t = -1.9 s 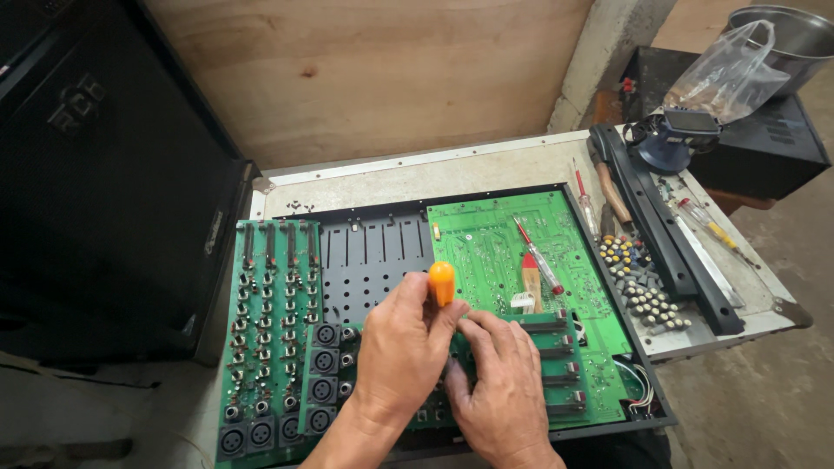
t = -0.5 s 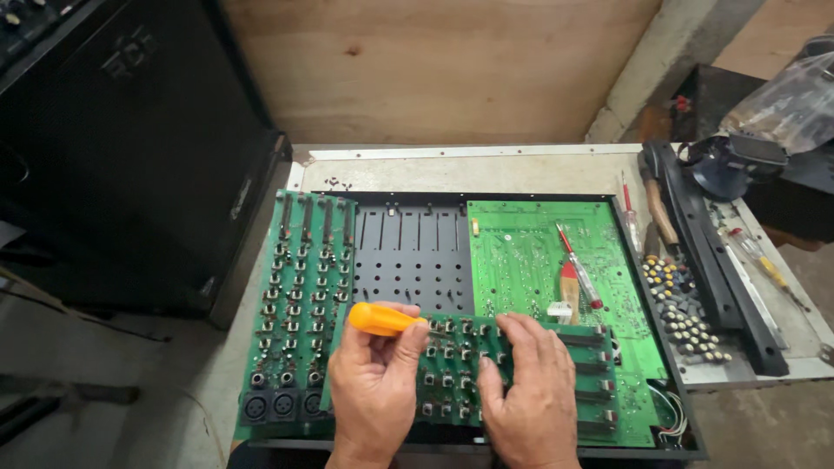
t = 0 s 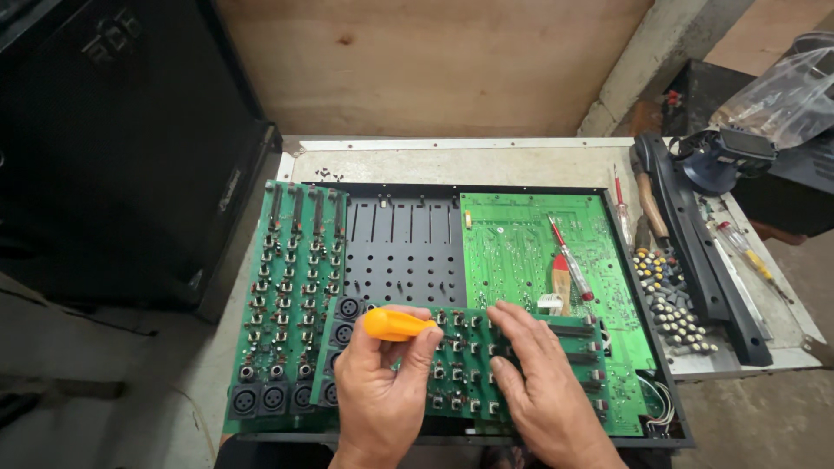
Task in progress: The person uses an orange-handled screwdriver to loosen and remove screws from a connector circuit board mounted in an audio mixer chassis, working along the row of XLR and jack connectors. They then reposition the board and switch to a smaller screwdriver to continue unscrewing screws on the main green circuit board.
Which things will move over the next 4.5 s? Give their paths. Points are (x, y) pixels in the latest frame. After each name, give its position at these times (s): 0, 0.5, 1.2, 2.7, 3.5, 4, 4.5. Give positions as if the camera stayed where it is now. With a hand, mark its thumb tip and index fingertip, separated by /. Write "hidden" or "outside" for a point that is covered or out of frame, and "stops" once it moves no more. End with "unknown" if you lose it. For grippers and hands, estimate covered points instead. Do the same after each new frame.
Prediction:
orange-handled screwdriver: (404, 326) (430, 320) (430, 305) (432, 410) outside (318, 440) (368, 434)
green circuit board with XLR connectors: (461, 363) (468, 361) (467, 354) (461, 370) (423, 393) (455, 307) (457, 330)
left hand: (433, 333)/(417, 316) (457, 329)/(438, 313) (456, 313)/(439, 300) (464, 416)/(425, 394) outside outside/(277, 465) outside/(327, 453)
right hand: (497, 365)/(496, 312) (496, 362)/(499, 313) (494, 355)/(498, 305) (476, 406)/(499, 334) (431, 442)/(402, 368) (468, 383)/(490, 304) (522, 372)/(511, 338)

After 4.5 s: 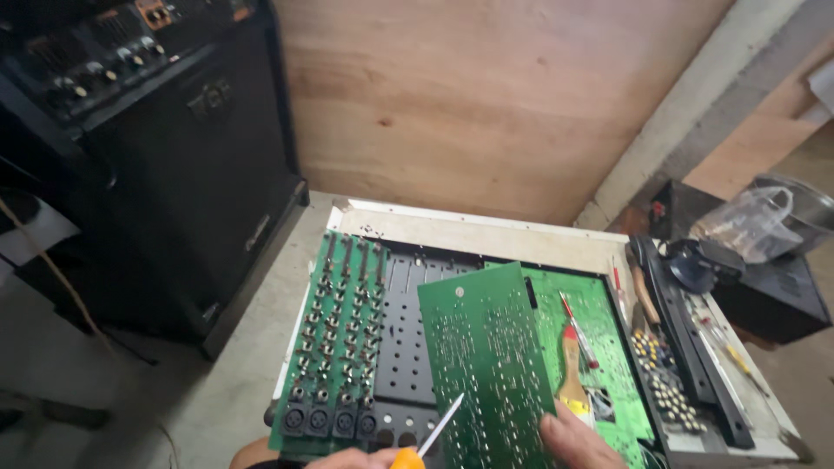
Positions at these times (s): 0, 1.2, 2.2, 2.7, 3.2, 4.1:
orange-handled screwdriver: (414, 455) outside outside outside outside (452, 425)
green circuit board with XLR connectors: (487, 375) (471, 431) (495, 459) (495, 460) (499, 450) (493, 431)
left hand: outside/(378, 467) outside outside outside outside (463, 435)/(448, 412)
right hand: (547, 418)/(534, 389) (501, 418)/(491, 421) (529, 442)/(547, 424) (533, 454)/(541, 436) outside/(544, 442) (517, 369)/(542, 345)

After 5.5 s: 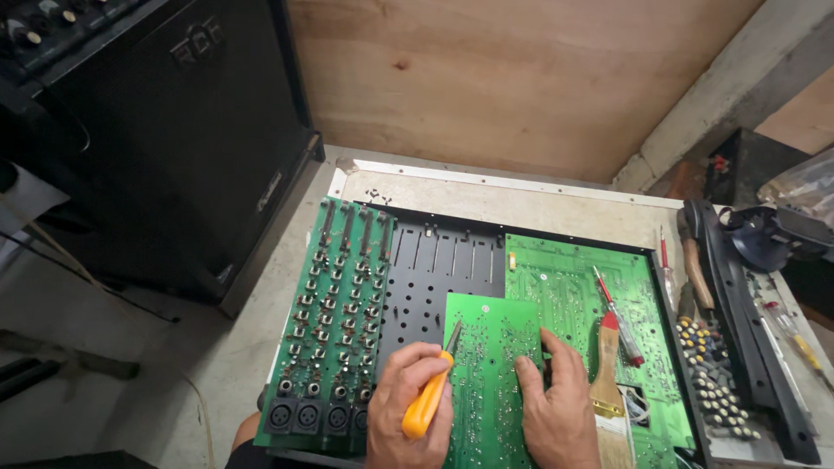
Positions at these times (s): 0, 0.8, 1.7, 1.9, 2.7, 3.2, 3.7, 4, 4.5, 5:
orange-handled screwdriver: (437, 377) (404, 402) (610, 458) (603, 450) (540, 430) stops
green circuit board with XLR connectors: (490, 401) (484, 437) (484, 437) (484, 437) (475, 458) outside outside stops
small clear screwdriver with red cap: (619, 319) (619, 319) (586, 346) (569, 367) (413, 364) (429, 372) (435, 391) (437, 382) (446, 384) (464, 403)
left hand: (446, 383)/(441, 359) (433, 396)/(405, 378) (591, 424)/(589, 419) (580, 432)/(601, 414) (416, 403)/(406, 378) (413, 410)/(424, 391) (432, 424)/(428, 403) (441, 416)/(428, 385) (436, 425)/(441, 395) (445, 437)/(455, 408)
right hand: (524, 360)/(545, 331) (541, 368)/(559, 346) (620, 409)/(632, 411) (601, 431)/(613, 434) (506, 408)/(533, 380) (503, 425)/(537, 388) (494, 422)/(530, 387) (480, 408)/(530, 365) (476, 408)/(520, 358) (476, 407)/(518, 360)

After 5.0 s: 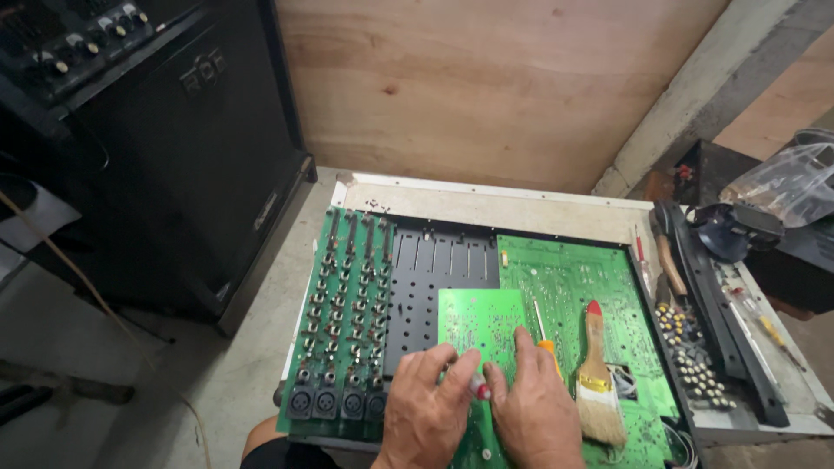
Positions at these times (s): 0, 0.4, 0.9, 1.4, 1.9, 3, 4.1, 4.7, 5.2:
small clear screwdriver with red cap: (474, 382) (414, 359) (410, 357) (409, 383) (404, 385) (399, 389) (416, 393) (424, 384) (417, 349)
left hand: (468, 384)/(476, 352) (431, 356)/(418, 341) (429, 355)/(422, 346) (431, 380)/(416, 367) (424, 381)/(412, 370) (426, 381)/(414, 369) (442, 386)/(428, 374) (446, 377)/(432, 364) (439, 344)/(425, 333)

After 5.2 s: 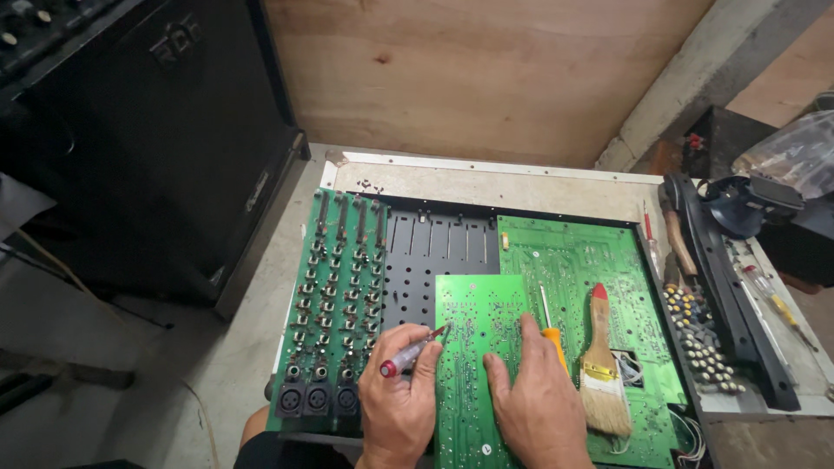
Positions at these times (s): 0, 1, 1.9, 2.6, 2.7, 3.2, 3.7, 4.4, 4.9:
small clear screwdriver with red cap: (412, 352) (422, 350) (419, 346) (405, 341) (405, 335) (421, 335) (446, 348) (442, 347) (420, 341)
left hand: (435, 346)/(419, 334) (442, 339)/(426, 326) (438, 337)/(423, 327) (426, 330)/(415, 321) (425, 326)/(416, 316) (442, 325)/(430, 313) (462, 335)/(451, 321) (460, 336)/(444, 323) (444, 330)/(425, 320)

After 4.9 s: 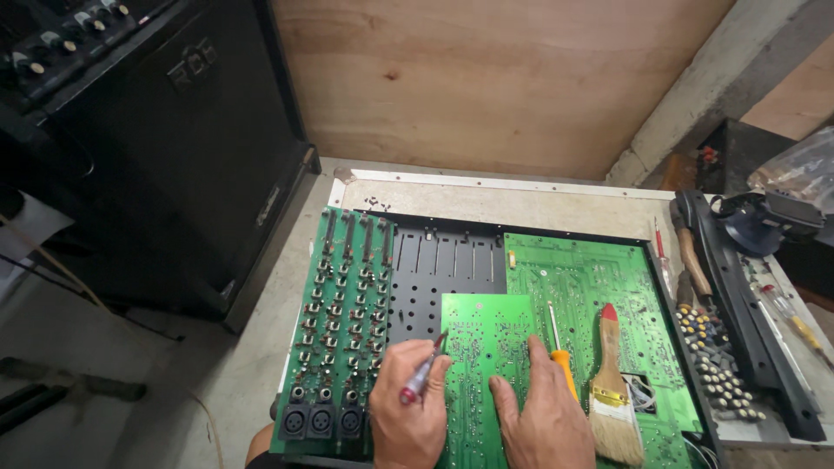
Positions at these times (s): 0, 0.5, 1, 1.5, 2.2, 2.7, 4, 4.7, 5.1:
small clear screwdriver with red cap: (422, 371) (411, 356) (416, 346) (420, 307) (421, 308) (419, 310) (434, 353) (440, 359) (449, 364)
left hand: (446, 359)/(428, 348) (434, 345)/(419, 336) (440, 339)/(429, 332) (439, 306)/(431, 307) (443, 305)/(435, 306) (440, 307)/(433, 306) (454, 340)/(439, 326) (456, 346)/(444, 327) (464, 349)/(455, 326)

